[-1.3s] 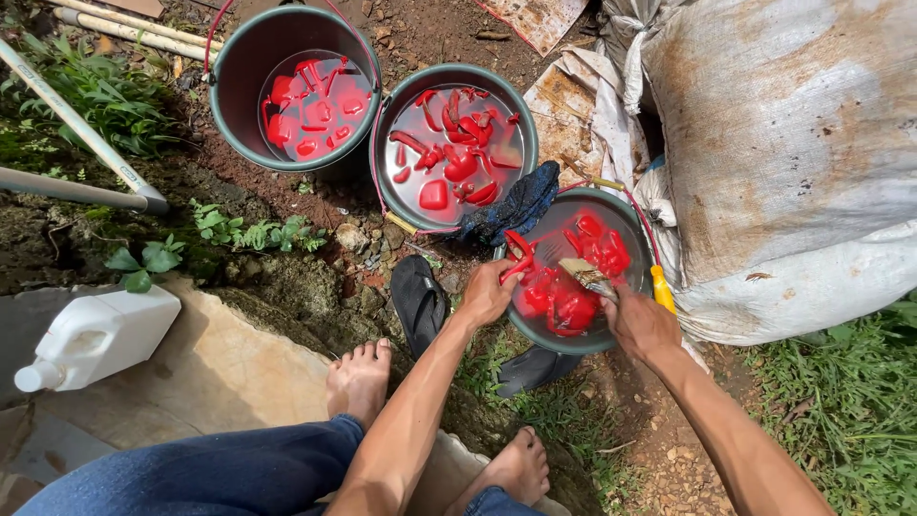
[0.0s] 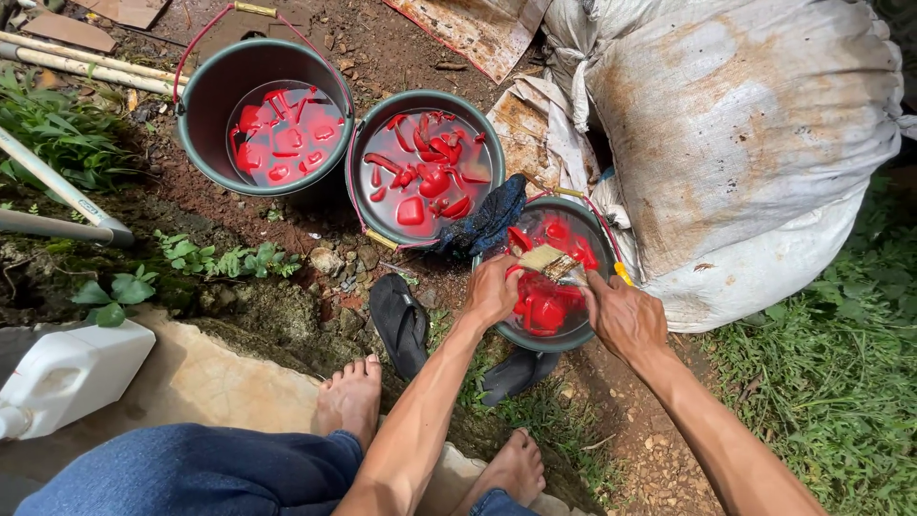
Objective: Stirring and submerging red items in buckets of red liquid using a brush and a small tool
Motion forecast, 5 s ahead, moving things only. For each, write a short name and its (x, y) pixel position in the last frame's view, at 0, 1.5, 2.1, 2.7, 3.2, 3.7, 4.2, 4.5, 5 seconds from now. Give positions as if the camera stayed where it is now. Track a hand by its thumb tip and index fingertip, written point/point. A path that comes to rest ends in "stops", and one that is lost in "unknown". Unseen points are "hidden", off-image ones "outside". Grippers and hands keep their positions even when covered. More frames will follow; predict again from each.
paintbrush with orange handle: (567, 271) (548, 270) (564, 250) (578, 265) (564, 275) (559, 283) (548, 280) (544, 282) (566, 312)
red plastic scoop-shaped piece: (519, 248) (508, 238) (500, 236) (491, 234) (485, 226) (472, 226) (475, 227) (475, 224) (496, 233)
left hand: (517, 272)/(521, 273) (509, 272)/(515, 262) (496, 249)/(502, 251) (500, 237)/(492, 243) (493, 235)/(489, 237) (477, 239)/(481, 234) (481, 238)/(487, 235) (485, 238)/(491, 234) (495, 252)/(503, 242)
right hand: (588, 290)/(591, 281) (566, 291)/(565, 271) (583, 274)/(580, 254) (597, 290)/(594, 268) (596, 292)/(588, 280) (586, 312)/(580, 300) (573, 309)/(567, 298) (574, 308)/(567, 296) (585, 328)/(583, 330)

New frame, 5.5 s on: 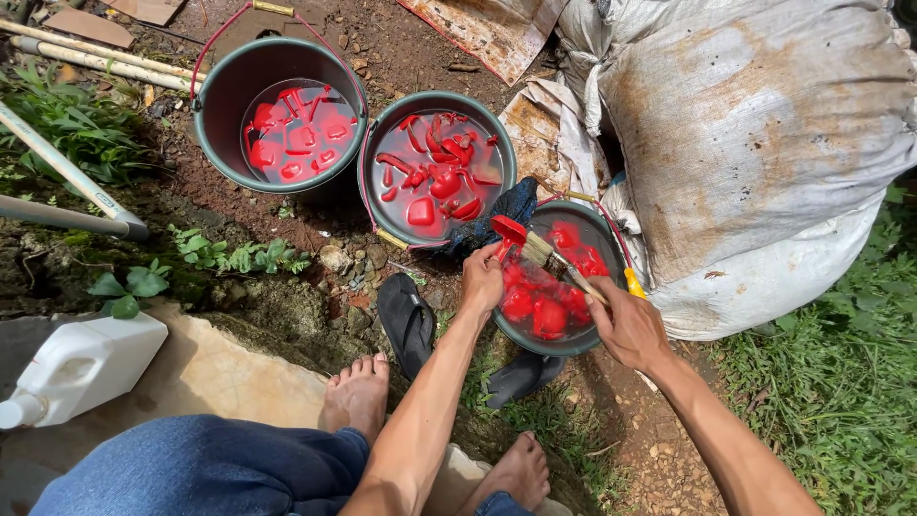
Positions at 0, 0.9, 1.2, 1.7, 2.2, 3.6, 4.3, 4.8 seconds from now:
paintbrush with orange handle: (567, 268) (540, 262) (543, 259) (553, 258) (554, 258) (566, 305) (536, 287) (554, 288)
red plastic scoop-shaped piece: (509, 234) (520, 236) (525, 239) (529, 255) (528, 262) (515, 287) (526, 270) (518, 264)
left hand: (497, 261)/(507, 245) (496, 270)/(481, 218) (498, 273)/(492, 225) (523, 275)/(523, 263) (516, 278)/(515, 288) (505, 297)/(506, 300) (505, 281)/(509, 275) (501, 280)/(504, 274)
right hand: (591, 301)/(586, 286) (566, 292)/(559, 273) (565, 281)/(565, 279) (583, 284)/(567, 264) (582, 282)/(570, 258) (582, 322)/(573, 309) (543, 304)/(534, 290) (559, 304)/(554, 294)

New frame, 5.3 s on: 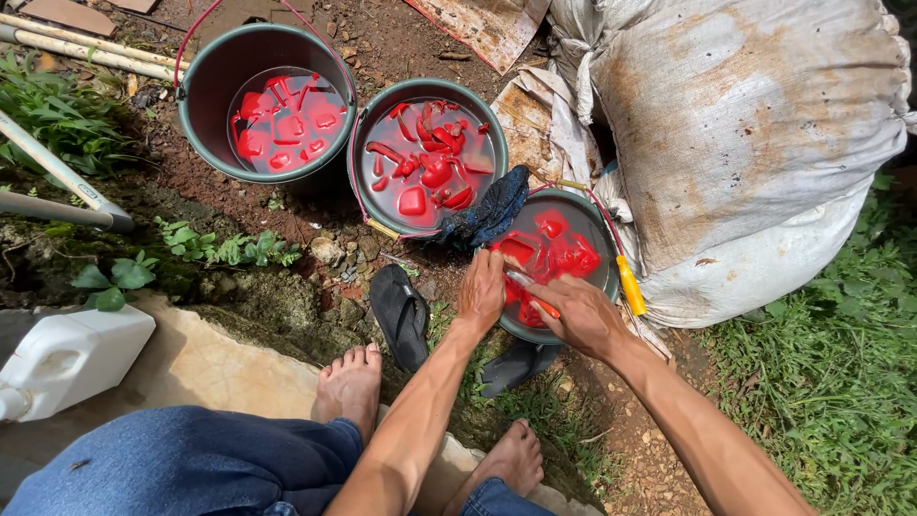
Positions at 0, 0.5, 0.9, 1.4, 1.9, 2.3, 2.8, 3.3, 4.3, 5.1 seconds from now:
paintbrush with orange handle: (527, 287) (559, 264) (536, 274) (550, 273) (549, 281) (537, 271) (547, 258) (534, 265) stops
red plastic scoop-shaped piece: (514, 254) (503, 263) (505, 266) (502, 269) (499, 268) (506, 262) (512, 258) (512, 256) (515, 254) (525, 243)
left hand: (492, 269)/(500, 261) (493, 281)/(489, 273) (492, 277)/(492, 271) (490, 285)/(489, 272) (487, 280)/(490, 286) (496, 268)/(502, 280) (499, 284)/(503, 282) (521, 281)/(516, 273) (508, 279)/(518, 270) (505, 267)/(514, 252)
right hand: (537, 304)/(531, 293) (560, 286)/(558, 274) (542, 291)/(540, 282) (561, 285)/(556, 276) (561, 292)/(556, 287) (545, 292)/(541, 281) (556, 276)/(549, 264) (547, 282)/(539, 274) (556, 280)/(546, 272) (550, 285)/(547, 280)

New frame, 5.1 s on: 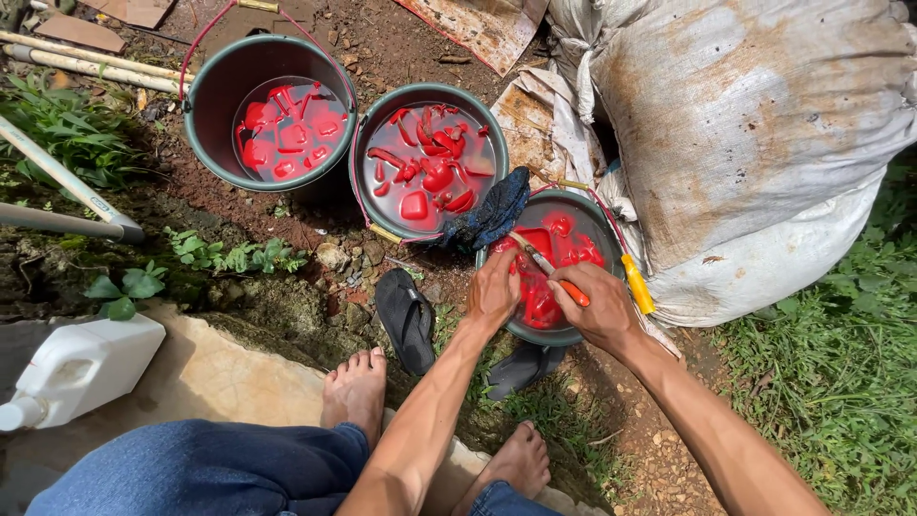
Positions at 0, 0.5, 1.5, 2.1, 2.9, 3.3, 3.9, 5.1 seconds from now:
paintbrush with orange handle: (545, 265) (610, 242) (669, 241) (663, 228) (639, 220) (662, 238) (629, 227) (652, 225)
red plastic scoop-shaped piece: (530, 244) (570, 202) (618, 175) (622, 168) (627, 166) (618, 158) (612, 165) (600, 163)
left hand: (510, 267)/(519, 253) (540, 217)/(549, 198) (572, 176)/(592, 156) (573, 169)/(597, 146) (578, 170)/(598, 130) (569, 164)/(593, 136) (573, 164)/(586, 141) (554, 172)/(573, 148)
right hand: (554, 286)/(551, 281) (616, 264)/(613, 248) (688, 253)/(674, 246) (677, 235)/(663, 232) (646, 243)/(632, 228) (682, 251)/(667, 251) (633, 252)/(620, 241) (665, 245)/(648, 237)

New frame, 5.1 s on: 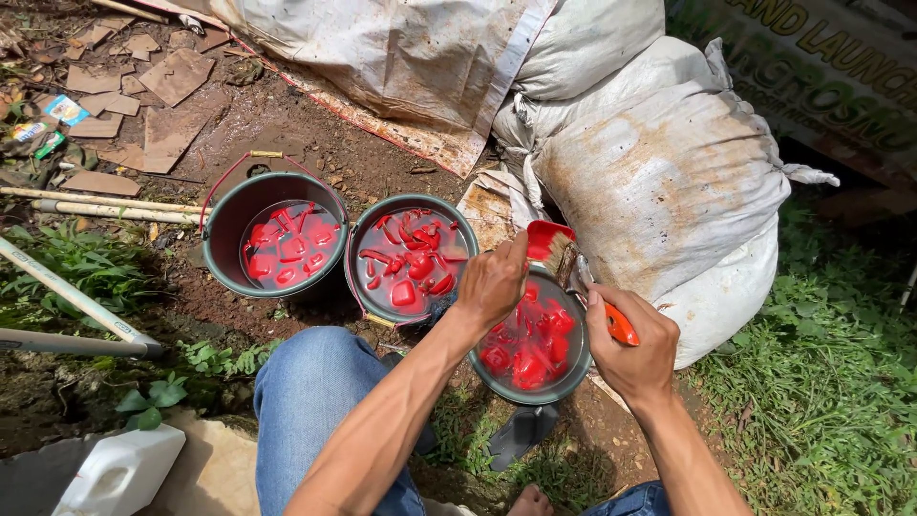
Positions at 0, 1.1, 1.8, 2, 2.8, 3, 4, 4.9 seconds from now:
paintbrush with orange handle: (586, 282) (583, 287) (584, 282) (591, 269) (589, 256) (591, 255) (581, 256) (553, 280)
red plastic scoop-shaped piece: (546, 239) (544, 239) (538, 246) (534, 244) (535, 239) (531, 236) (545, 212) (545, 222)
left hand: (513, 251)/(524, 231) (516, 246)/(523, 234) (517, 256)/(521, 251) (506, 256)/(514, 255) (511, 244)/(513, 244) (506, 239)/(509, 233) (512, 223)/(529, 212) (506, 222)/(525, 212)
right hand: (598, 296)/(586, 291) (592, 297)/(581, 298) (591, 290)/(583, 295) (599, 280)/(590, 277) (600, 269)/(590, 262) (601, 270)/(590, 262) (593, 266)/(578, 263) (562, 286)/(549, 286)

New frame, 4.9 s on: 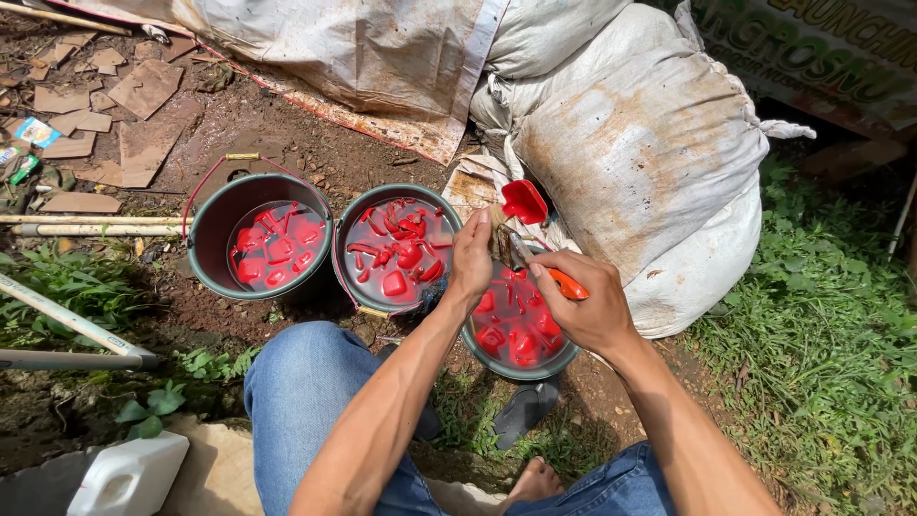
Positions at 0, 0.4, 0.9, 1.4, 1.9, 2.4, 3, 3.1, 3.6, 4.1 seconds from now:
paintbrush with orange handle: (530, 259) (588, 259) (590, 262) (587, 250) (598, 251) (596, 251) (581, 275) (580, 276) (539, 288) (525, 290)
red plastic scoop-shaped piece: (521, 204) (513, 207) (533, 226) (527, 218) (524, 232) (516, 241) (498, 253) (496, 250) (505, 259) (495, 263)
left hand: (483, 207)/(502, 195) (489, 230)/(496, 211) (505, 240)/(513, 235) (523, 245)/(539, 256) (501, 254)/(504, 239) (500, 266)/(508, 252) (486, 271)/(495, 275) (484, 270)/(495, 269) (484, 269)/(502, 276) (468, 266)/(498, 283)
right hand: (539, 265)/(527, 266) (603, 253)/(595, 261) (603, 250)/(597, 261) (603, 246)/(594, 252) (609, 252)/(607, 247) (606, 255)/(602, 250) (590, 282)/(587, 275) (587, 285)/(584, 278) (549, 302)/(543, 296) (533, 299)/(526, 297)

